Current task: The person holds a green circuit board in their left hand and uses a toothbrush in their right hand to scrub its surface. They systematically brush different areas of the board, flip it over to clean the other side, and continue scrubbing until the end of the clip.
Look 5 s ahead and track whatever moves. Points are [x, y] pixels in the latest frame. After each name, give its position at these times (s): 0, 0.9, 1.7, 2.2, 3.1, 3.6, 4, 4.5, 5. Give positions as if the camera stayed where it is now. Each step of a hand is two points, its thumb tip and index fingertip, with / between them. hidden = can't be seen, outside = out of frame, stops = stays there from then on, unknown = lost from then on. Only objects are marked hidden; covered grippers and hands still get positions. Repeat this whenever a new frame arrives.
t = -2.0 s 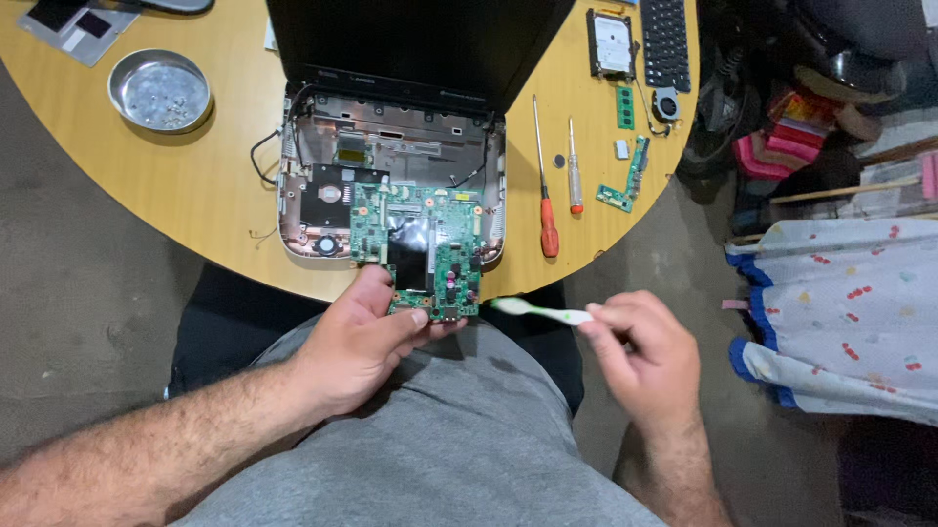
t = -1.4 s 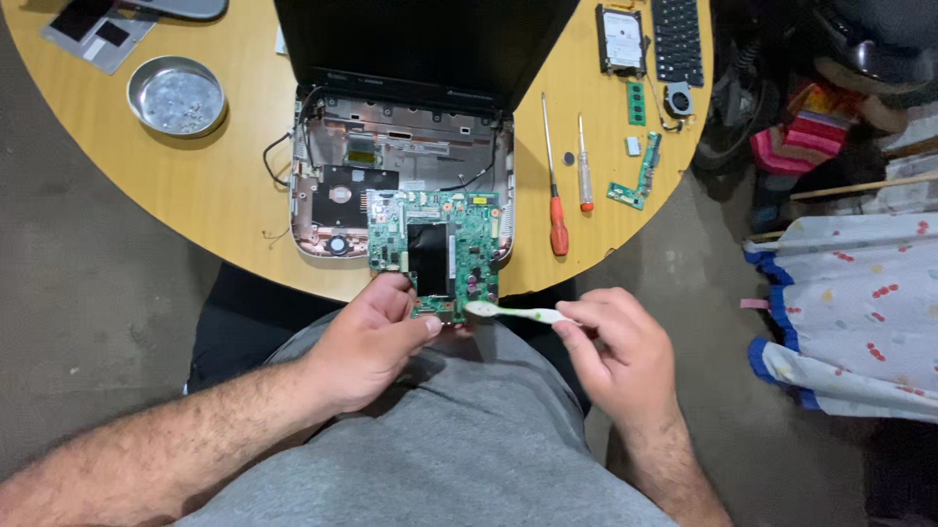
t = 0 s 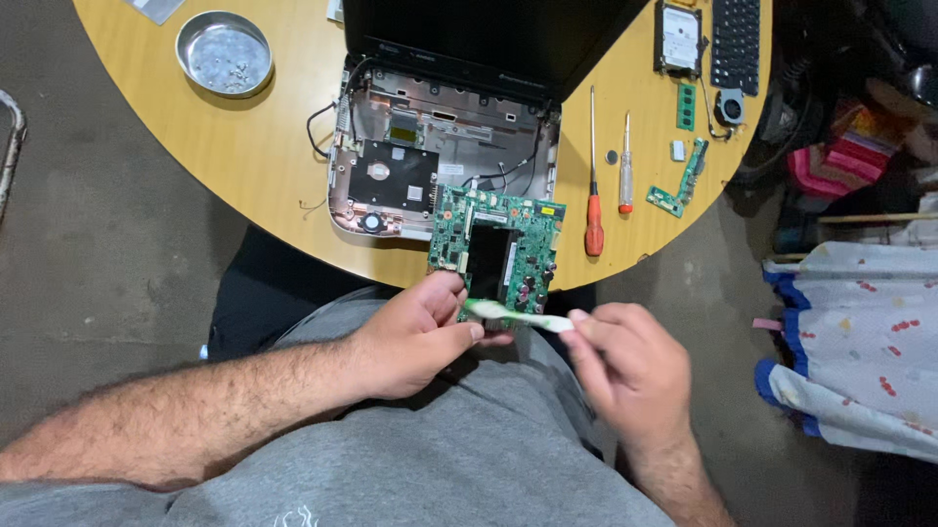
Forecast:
green circuit board: [494, 259] [494, 268] [501, 278] [500, 274] [513, 290] [515, 277] [524, 297] [521, 303] [522, 305]
white and green toothbrush: [538, 319] [615, 323] [581, 313] [606, 301] [665, 327] [650, 333] [632, 315] [604, 333] [649, 316]
left hand: [480, 328]/[472, 318] [468, 335]/[480, 308] [465, 339]/[475, 308] [466, 336]/[465, 283] [461, 338]/[488, 290] [477, 292]/[496, 265] [482, 311]/[505, 299] [480, 316]/[500, 308] [476, 314]/[496, 307]
right hand: [566, 334]/[571, 325] [642, 331]/[647, 321] [613, 314]/[618, 307] [628, 316]/[632, 309] [675, 329]/[681, 317] [655, 333]/[664, 316] [632, 319]/[653, 309] [620, 326]/[635, 322] [647, 318]/[665, 314]

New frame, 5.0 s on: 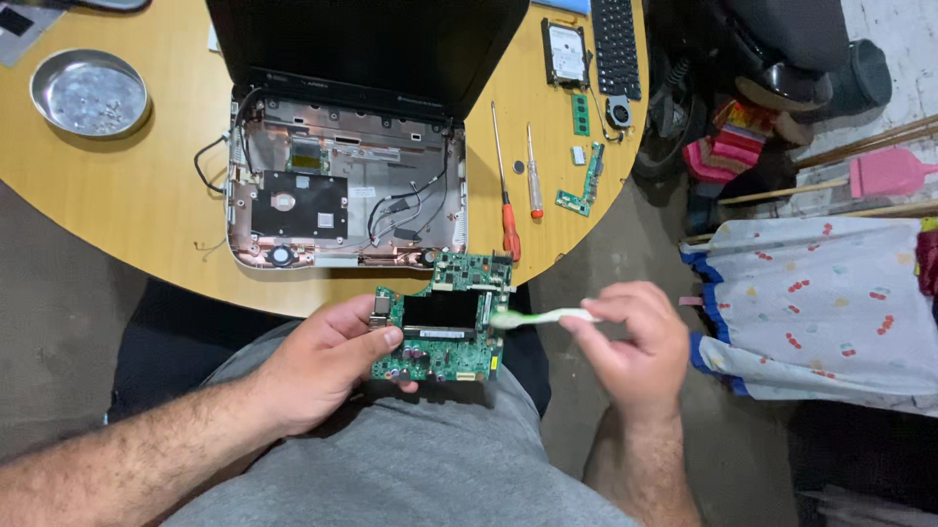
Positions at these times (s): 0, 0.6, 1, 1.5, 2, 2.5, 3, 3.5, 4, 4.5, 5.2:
green circuit board: [444, 319] [444, 322] [440, 319] [445, 320] [446, 322] [443, 322] [441, 318] [445, 320] [438, 335] [443, 350] [444, 339]
white and green toothbrush: [564, 313] [548, 321] [564, 311] [574, 305] [564, 310] [564, 310] [575, 336] [543, 326] [601, 339] [588, 367] [555, 348]
left hand: [398, 334]/[420, 324] [402, 338]/[418, 340] [400, 338]/[417, 338] [403, 338]/[414, 343] [405, 340]/[423, 340] [403, 342]/[419, 341] [401, 337]/[412, 343] [405, 337]/[419, 341] [388, 336]/[410, 321] [391, 345]/[416, 323] [402, 367]/[422, 320]
right hand: [563, 315]/[578, 310] [560, 314]/[579, 310] [562, 318]/[581, 313] [571, 310]/[591, 307] [562, 313]/[584, 309] [562, 314]/[584, 310] [581, 335]/[599, 326] [544, 332]/[569, 319] [605, 335]/[621, 322] [600, 370]/[610, 343] [562, 345]/[582, 333]

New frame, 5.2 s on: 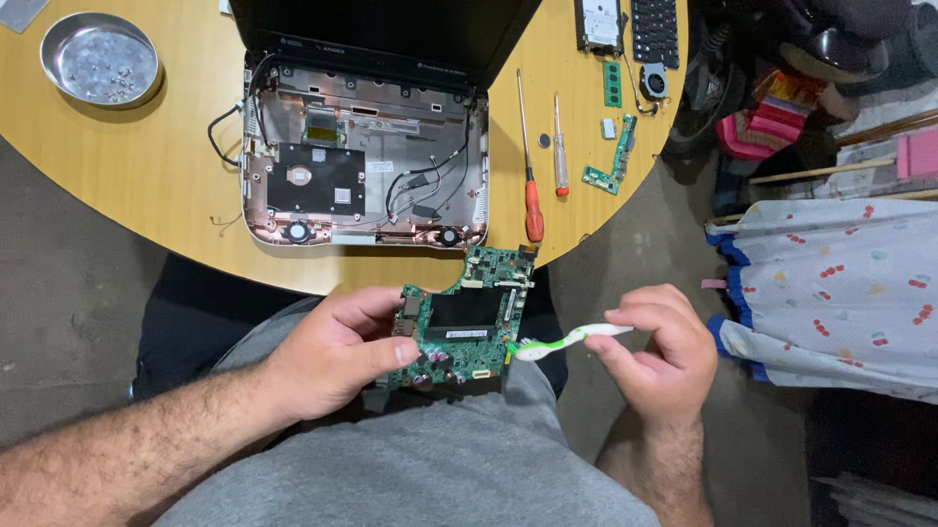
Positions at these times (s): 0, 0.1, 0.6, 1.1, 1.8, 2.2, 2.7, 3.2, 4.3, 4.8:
green circuit board: [462, 322] [464, 323] [463, 324] [461, 317] [464, 311] [464, 295] [462, 287] stops
white and green toothbrush: [577, 334] [577, 326] [574, 303] [591, 323] [610, 305] [569, 307] [552, 317] [560, 307] [571, 298] [514, 309]
left hand: [419, 350]/[440, 302] [422, 353]/[443, 303] [426, 360]/[446, 301] [419, 342]/[443, 298] [419, 338]/[446, 300] [417, 327]/[445, 285] [417, 323]/[442, 282] [420, 347]/[441, 281] [425, 343]/[440, 265] [425, 359]/[448, 277]
right hand: [585, 331]/[607, 319] [584, 326]/[607, 314] [581, 301]/[604, 298] [598, 311]/[619, 308] [612, 306]/[631, 302] [563, 313]/[585, 306] [556, 321]/[579, 310] [563, 311]/[585, 306] [573, 304]/[594, 296] [528, 312]/[543, 306]

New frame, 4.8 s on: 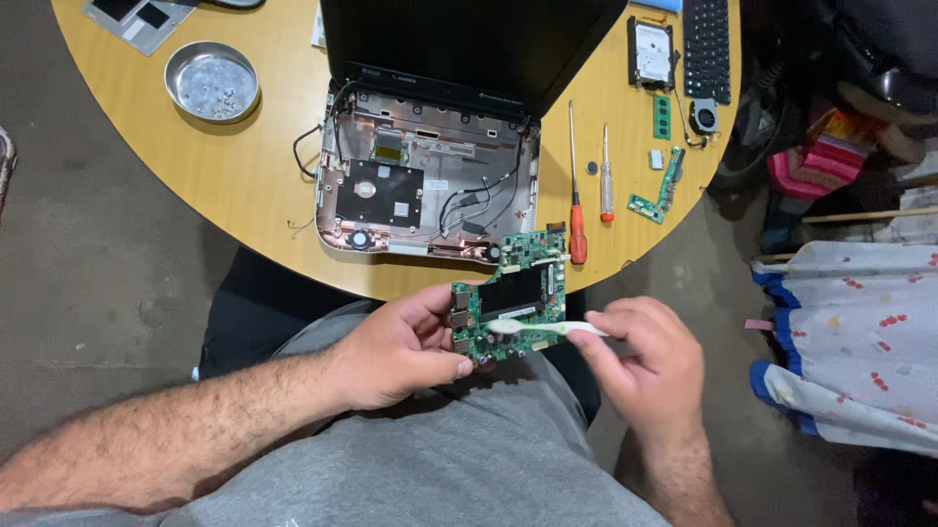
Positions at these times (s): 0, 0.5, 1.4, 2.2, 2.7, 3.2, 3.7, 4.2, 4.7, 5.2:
green circuit board: [511, 299] [509, 293] [496, 279] [507, 293] [511, 302] [509, 304] [511, 308] [508, 309] [513, 324] [513, 326]
white and green toothbrush: [557, 326] [580, 321] [650, 319] [608, 330] [632, 318] [614, 328] [639, 316] [634, 320] [647, 321] [640, 307]
left hand: [471, 365]/[496, 290] [471, 361]/[494, 297] [455, 333]/[476, 280] [456, 323]/[484, 285] [457, 326]/[485, 299] [460, 327]/[489, 298] [459, 330]/[488, 308] [459, 330]/[487, 308] [469, 349]/[497, 317] [469, 347]/[498, 319]
right hand: [571, 331]/[586, 326] [589, 324]/[606, 319] [663, 324]/[683, 323] [614, 333]/[630, 326] [630, 324]/[647, 321] [625, 329]/[642, 324] [634, 326]/[654, 319] [640, 326]/[660, 326] [665, 319]/[683, 320] [648, 310]/[666, 311]

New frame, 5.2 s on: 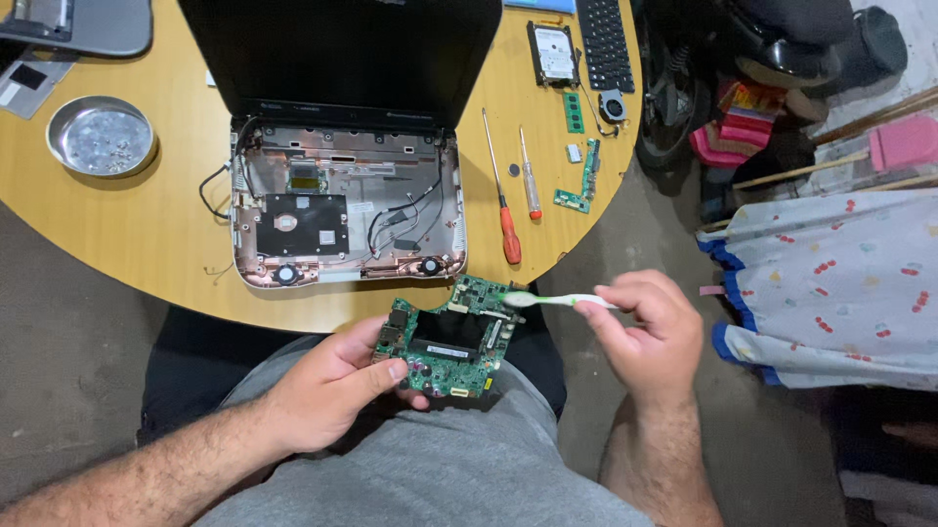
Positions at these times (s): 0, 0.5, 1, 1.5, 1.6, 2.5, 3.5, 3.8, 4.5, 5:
green circuit board: [448, 338] [452, 340] [455, 344] [459, 350] [454, 345] [457, 353] stops
white and green toothbrush: [570, 299] [542, 301] [556, 287] [544, 296] [561, 273] [525, 299] [569, 267] [565, 273] [578, 267] [592, 295]
left hand: [406, 367]/[434, 333] [409, 367]/[437, 332] [408, 369]/[436, 336] [411, 372]/[436, 339] [408, 370]/[433, 337] [411, 374]/[432, 364] [408, 372]/[427, 362] [410, 372]/[432, 358] [413, 371]/[438, 352] [411, 371]/[437, 347]
right hand: [578, 300]/[594, 299] [557, 298]/[579, 297] [562, 288]/[583, 285] [557, 294]/[580, 284] [562, 279]/[586, 273] [539, 296]/[562, 282] [574, 276]/[596, 270] [567, 282]/[588, 273] [584, 280]/[603, 268] [593, 290]/[611, 278]

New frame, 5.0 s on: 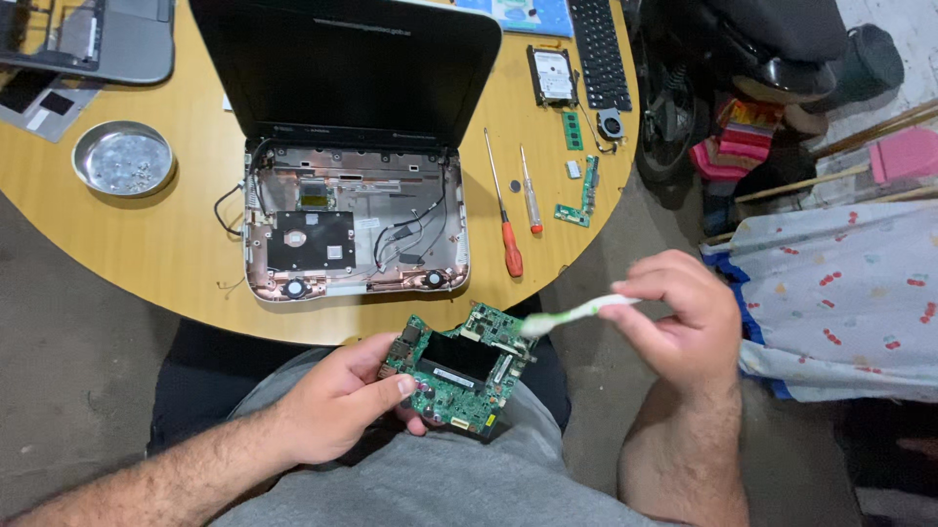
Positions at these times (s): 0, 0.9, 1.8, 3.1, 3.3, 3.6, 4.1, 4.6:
green circuit board: [459, 367] [462, 375] [453, 358] [450, 347] [446, 347] [444, 343] [446, 349] [445, 341]
white and green toothbrush: [591, 307] [557, 318] [597, 305] [576, 322] [603, 303] [584, 346] [557, 348] [570, 334]
left hand: [414, 382]/[439, 358] [417, 389]/[441, 373] [409, 374]/[433, 350] [407, 369]/[431, 337] [405, 368]/[428, 335] [403, 368]/[424, 329] stops
right hand: [591, 303]/[608, 291] [563, 283]/[597, 292] [596, 279]/[627, 296] [580, 313]/[610, 312] [599, 296]/[633, 307] [595, 348]/[607, 331] [562, 350]/[588, 339] [564, 348]/[591, 340]

